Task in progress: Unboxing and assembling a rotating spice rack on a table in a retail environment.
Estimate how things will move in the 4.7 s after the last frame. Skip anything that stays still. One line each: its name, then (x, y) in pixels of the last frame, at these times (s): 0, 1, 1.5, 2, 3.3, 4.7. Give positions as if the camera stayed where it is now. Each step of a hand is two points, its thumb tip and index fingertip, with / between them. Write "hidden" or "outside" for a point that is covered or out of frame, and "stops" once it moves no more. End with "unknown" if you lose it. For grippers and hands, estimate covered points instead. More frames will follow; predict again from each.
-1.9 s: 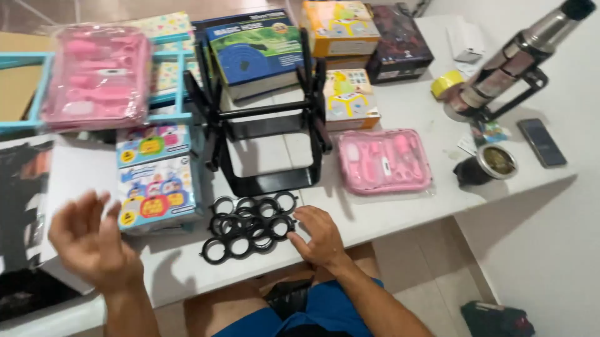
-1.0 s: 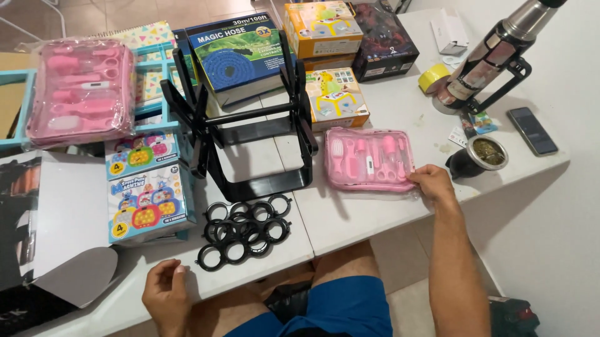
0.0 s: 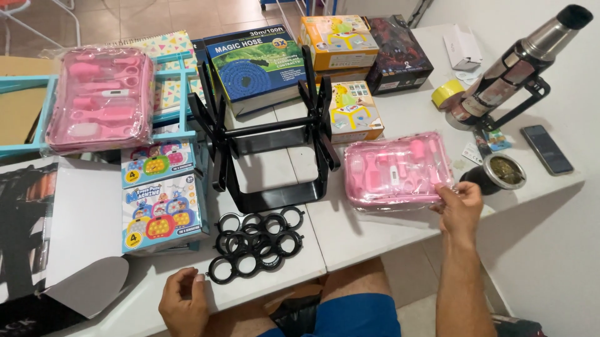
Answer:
pink baby care kit pouch: (397, 172) (279, 49) (267, 55) stops
black rotating spice rack frame: (269, 140) (269, 140) (269, 140) (255, 144) (256, 270) (256, 270)
bunch of black ring jar holders: (257, 244) (257, 244) (257, 244) (257, 244) (268, 246) (222, 277)
spice rack cardboard box with jars: (58, 239) (58, 239) (58, 239) (58, 239) (58, 239) (27, 245)
left hand: (198, 277)/(193, 270) (204, 279)/(196, 270) (203, 278)/(196, 269) (207, 280)/(200, 272) (268, 266)/(235, 236) outside
right hand: (437, 185)/(457, 189) (321, 75)/(327, 60) (323, 146)/(337, 128) (297, 148)/(300, 139) (418, 243)/(434, 237) (121, 327)/(146, 268)

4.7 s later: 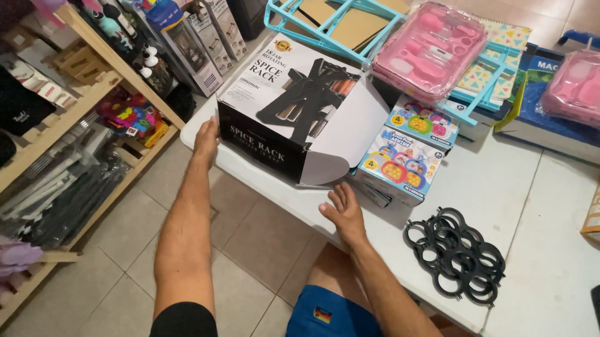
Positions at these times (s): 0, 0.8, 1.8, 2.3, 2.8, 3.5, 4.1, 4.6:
spice rack cardboard box with jars: (295, 112) (277, 101) (251, 140) (247, 146) (250, 144) (243, 143) (244, 151) (239, 155)
left hand: (213, 117)/(217, 122) (254, 106)/(236, 110) (207, 182)/(186, 165) (190, 174)/(178, 167) (173, 163)/(186, 166) (180, 172)/(200, 156) (161, 196)/(193, 191) (206, 164)/(206, 149)
right hand: (318, 207)/(344, 185) (332, 99)/(335, 97) (395, 7)/(357, 35) (340, 106)/(358, 79) (310, 98)/(326, 97) (298, 191)/(320, 160) (350, 288)/(345, 270) (435, 290)/(444, 266)

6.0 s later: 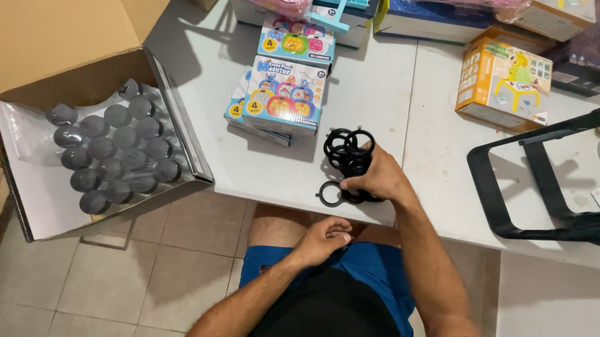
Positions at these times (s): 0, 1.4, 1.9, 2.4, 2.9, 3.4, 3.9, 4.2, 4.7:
bunch of black ring jar holders: (348, 164) (287, 69) stops
spice rack cardboard box with jars: (103, 140) (103, 140) (103, 140) (112, 134) (114, 142) (113, 187) (210, 228) (327, 222) (417, 176)
left hand: (349, 238)/(349, 222) (270, 100)/(274, 101) (268, 107)/(274, 88) outside outside outside (34, 257)/(56, 225) (216, 196)/(178, 171) (383, 82)/(364, 77)
right hand: (341, 185)/(360, 157) (291, 57)/(296, 41) (298, 46)/(306, 17) (212, 195)/(219, 164) (195, 186)/(205, 178) (208, 227)/(225, 188) (340, 287)/(316, 235) (438, 290)/(412, 251) (489, 263)/(458, 239)

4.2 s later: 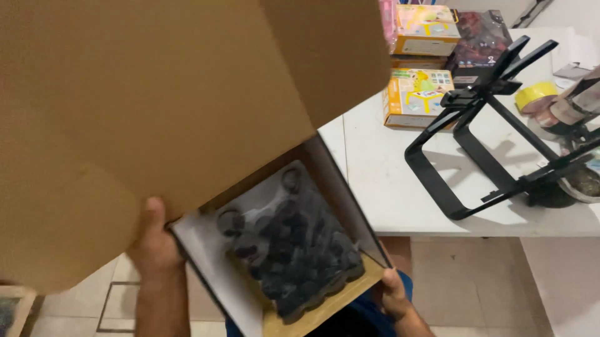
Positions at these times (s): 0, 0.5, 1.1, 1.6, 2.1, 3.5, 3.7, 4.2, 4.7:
black rotating spice rack frame: (502, 140) (502, 140) (502, 140) (502, 140) (502, 140) (502, 149) (504, 143) (532, 133) (488, 108)
spice rack cardboard box with jars: (277, 229) (358, 180) (342, 152) (337, 155) (335, 156) stops
small clear plastic bag: (50, 210) (50, 210) (50, 210) (300, 152) (307, 148) (253, 193) stops
left hand: (153, 199)/(131, 191) (293, 112)/(288, 114) (289, 76)/(281, 66) (294, 146)/(301, 128) (298, 132)/(298, 131) (253, 206)/(237, 194) (253, 208)/(241, 195) (255, 207)/(245, 191) (257, 197)/(250, 181)
right hand: (382, 269)/(361, 243) (433, 239)/(408, 228) (407, 209)/(391, 224) (403, 212)/(392, 227) (407, 218)/(394, 229) (468, 186)/(502, 184) (473, 180)/(494, 178) (513, 181)/(533, 174) (454, 169)/(482, 140)

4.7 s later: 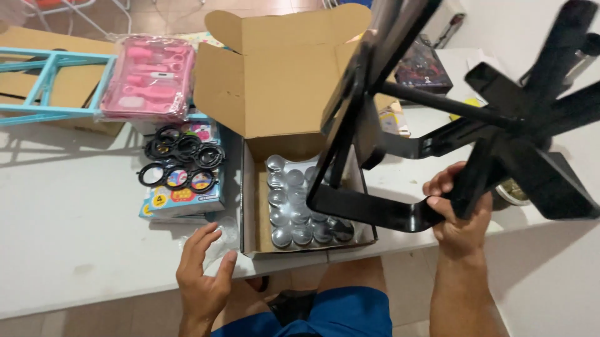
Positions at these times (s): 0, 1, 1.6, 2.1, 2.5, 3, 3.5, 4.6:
black rotating spice rack frame: (441, 131) (311, 157) (320, 157) (319, 155) stops
left hand: (230, 251)/(220, 234) (236, 167)/(227, 129) (234, 151)/(234, 126) (233, 144)/(236, 124) (232, 132)/(241, 128) (232, 123)/(241, 142) (229, 139)/(234, 116) (232, 136)/(242, 131)
right hand: (430, 200)/(452, 172) (393, 219)/(372, 153) (392, 123)/(377, 131) (393, 124)/(380, 130) (392, 134)/(380, 130) (384, 144)/(383, 118) (388, 139)/(389, 117) (386, 150)/(384, 117)

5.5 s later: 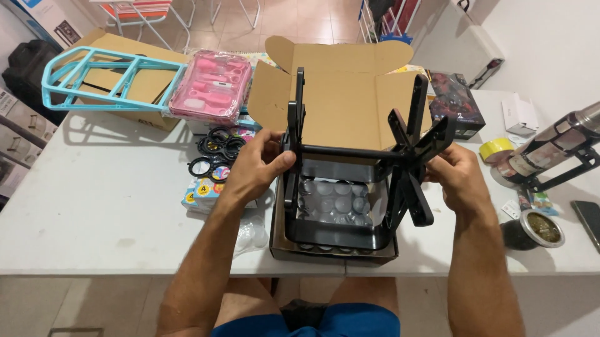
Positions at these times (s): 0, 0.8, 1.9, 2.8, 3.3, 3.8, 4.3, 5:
left hand: (294, 156)/(288, 137) (298, 143)/(286, 148) (296, 135)/(284, 147) (287, 133)/(280, 151) (286, 134)/(287, 131) (282, 142)/(288, 131) (279, 158)/(282, 128) (276, 145)/(284, 133)
right hand: (422, 156)/(419, 156) (418, 165)/(413, 149) (418, 165)/(422, 141) (420, 163)/(417, 147) (415, 169)/(417, 151) (423, 169)/(420, 151) (422, 161)/(418, 159) (418, 168)/(417, 152)

